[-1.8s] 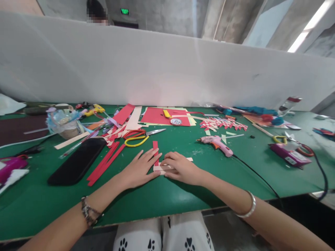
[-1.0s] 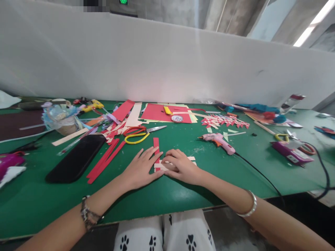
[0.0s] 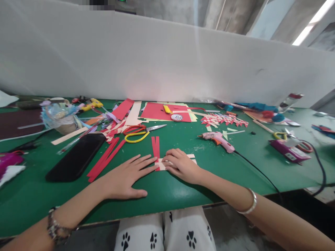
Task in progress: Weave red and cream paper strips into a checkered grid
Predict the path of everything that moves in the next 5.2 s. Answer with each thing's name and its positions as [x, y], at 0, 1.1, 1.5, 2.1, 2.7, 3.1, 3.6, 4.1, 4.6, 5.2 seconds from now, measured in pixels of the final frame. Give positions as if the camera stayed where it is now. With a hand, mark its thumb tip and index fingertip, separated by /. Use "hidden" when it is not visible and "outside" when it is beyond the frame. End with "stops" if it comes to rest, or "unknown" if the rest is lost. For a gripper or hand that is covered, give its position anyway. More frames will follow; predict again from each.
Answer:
left hand: [146, 196]/[159, 168] [146, 197]/[165, 171] [146, 198]/[164, 171] unknown
right hand: [167, 167]/[163, 163] [167, 157]/[158, 148] [159, 152]/[160, 150] [157, 146]/[159, 144] [157, 151]/[155, 140] [170, 167]/[163, 163] [173, 170]/[169, 169] [179, 168]/[174, 163] [171, 173]/[164, 164] [166, 172]/[161, 159]

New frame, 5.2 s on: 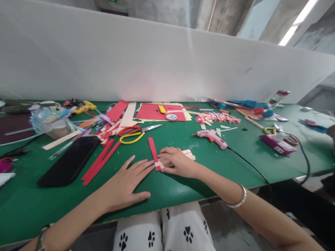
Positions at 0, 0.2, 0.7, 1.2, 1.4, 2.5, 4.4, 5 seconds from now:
long folded red paper strip: [98, 160] [98, 160] [98, 160] [98, 160] [98, 160] [98, 160] [104, 151] [104, 150]
left hand: [149, 197]/[158, 167] [151, 195]/[158, 167] [151, 193]/[160, 166] [150, 197]/[161, 168] [149, 200]/[162, 170] [148, 196]/[162, 171] [103, 153]/[100, 157] [104, 151]/[101, 153]
right hand: [161, 171]/[157, 159] [161, 171]/[156, 159] [161, 171]/[156, 159] [167, 169]/[163, 159] [167, 172]/[162, 157] [178, 178]/[176, 157] unknown

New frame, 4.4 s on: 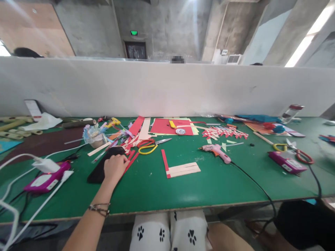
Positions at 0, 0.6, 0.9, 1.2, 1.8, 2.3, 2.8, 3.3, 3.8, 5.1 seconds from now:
long folded red paper strip: [129, 158] [129, 157] [127, 148] [138, 143] [179, 151] [200, 150] [210, 169] [204, 169] [201, 170] [195, 171]
left hand: [129, 160]/[126, 163] [129, 158]/[127, 160] [124, 152]/[123, 154] [138, 145]/[137, 146] [175, 156]/[174, 154] [172, 178]/[172, 168] [165, 173]/[167, 167] [173, 173]/[173, 168] [174, 173]/[173, 167] [173, 167]/[176, 162]

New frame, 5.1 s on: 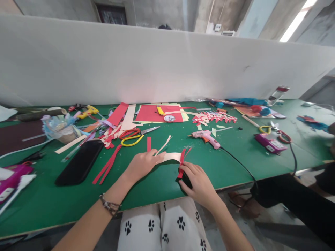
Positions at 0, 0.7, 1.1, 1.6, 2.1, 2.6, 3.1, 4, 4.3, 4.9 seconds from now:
left hand: [159, 160]/[163, 154] [157, 156]/[158, 156] stops
right hand: [182, 179]/[179, 169] [182, 180]/[179, 170] [185, 176]/[182, 169] [177, 177]/[175, 170] [180, 162]/[181, 155] [174, 153]/[175, 153] [175, 153]/[173, 152] [172, 157]/[168, 152] [172, 156]/[171, 155] [169, 156]/[170, 156]

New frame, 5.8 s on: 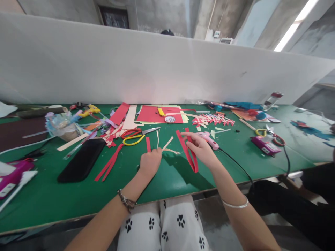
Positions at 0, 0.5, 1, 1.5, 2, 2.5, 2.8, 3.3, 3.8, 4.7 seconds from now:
long folded red paper strip: [188, 152] [185, 150] [183, 155] [177, 147] [178, 146] [175, 151] [176, 150] [175, 150] [173, 149] [170, 146]
right hand: [187, 143]/[181, 135] [188, 145]/[190, 133] [179, 146]/[177, 133] [179, 139]/[176, 144] [183, 137]/[175, 139] [180, 155]/[176, 156] [178, 149]/[173, 154] [181, 148]/[176, 145] unknown

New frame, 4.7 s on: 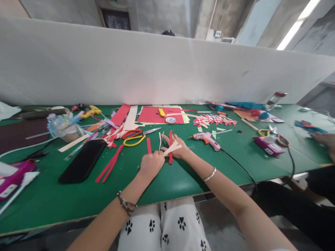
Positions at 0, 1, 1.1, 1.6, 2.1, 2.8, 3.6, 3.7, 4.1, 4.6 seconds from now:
long folded red paper strip: [171, 147] [169, 149] [169, 149] [170, 151] [175, 157] [173, 163] [178, 173] [179, 176] stops
left hand: [162, 157]/[159, 158] [162, 157]/[159, 158] [162, 157]/[159, 158] [162, 157]/[159, 158] [164, 154]/[158, 158] [163, 156]/[159, 158] [172, 162]/[161, 156] [172, 163]/[162, 151] [166, 163]/[162, 142] [162, 163]/[161, 150]
right hand: [161, 148]/[162, 135] [174, 153]/[173, 154] [173, 160]/[171, 155] [174, 159]/[172, 154] [176, 164]/[176, 162] [175, 172]/[173, 176] [179, 179]/[175, 180] [179, 179]/[174, 178] [176, 175]/[170, 170] [177, 173]/[169, 168]

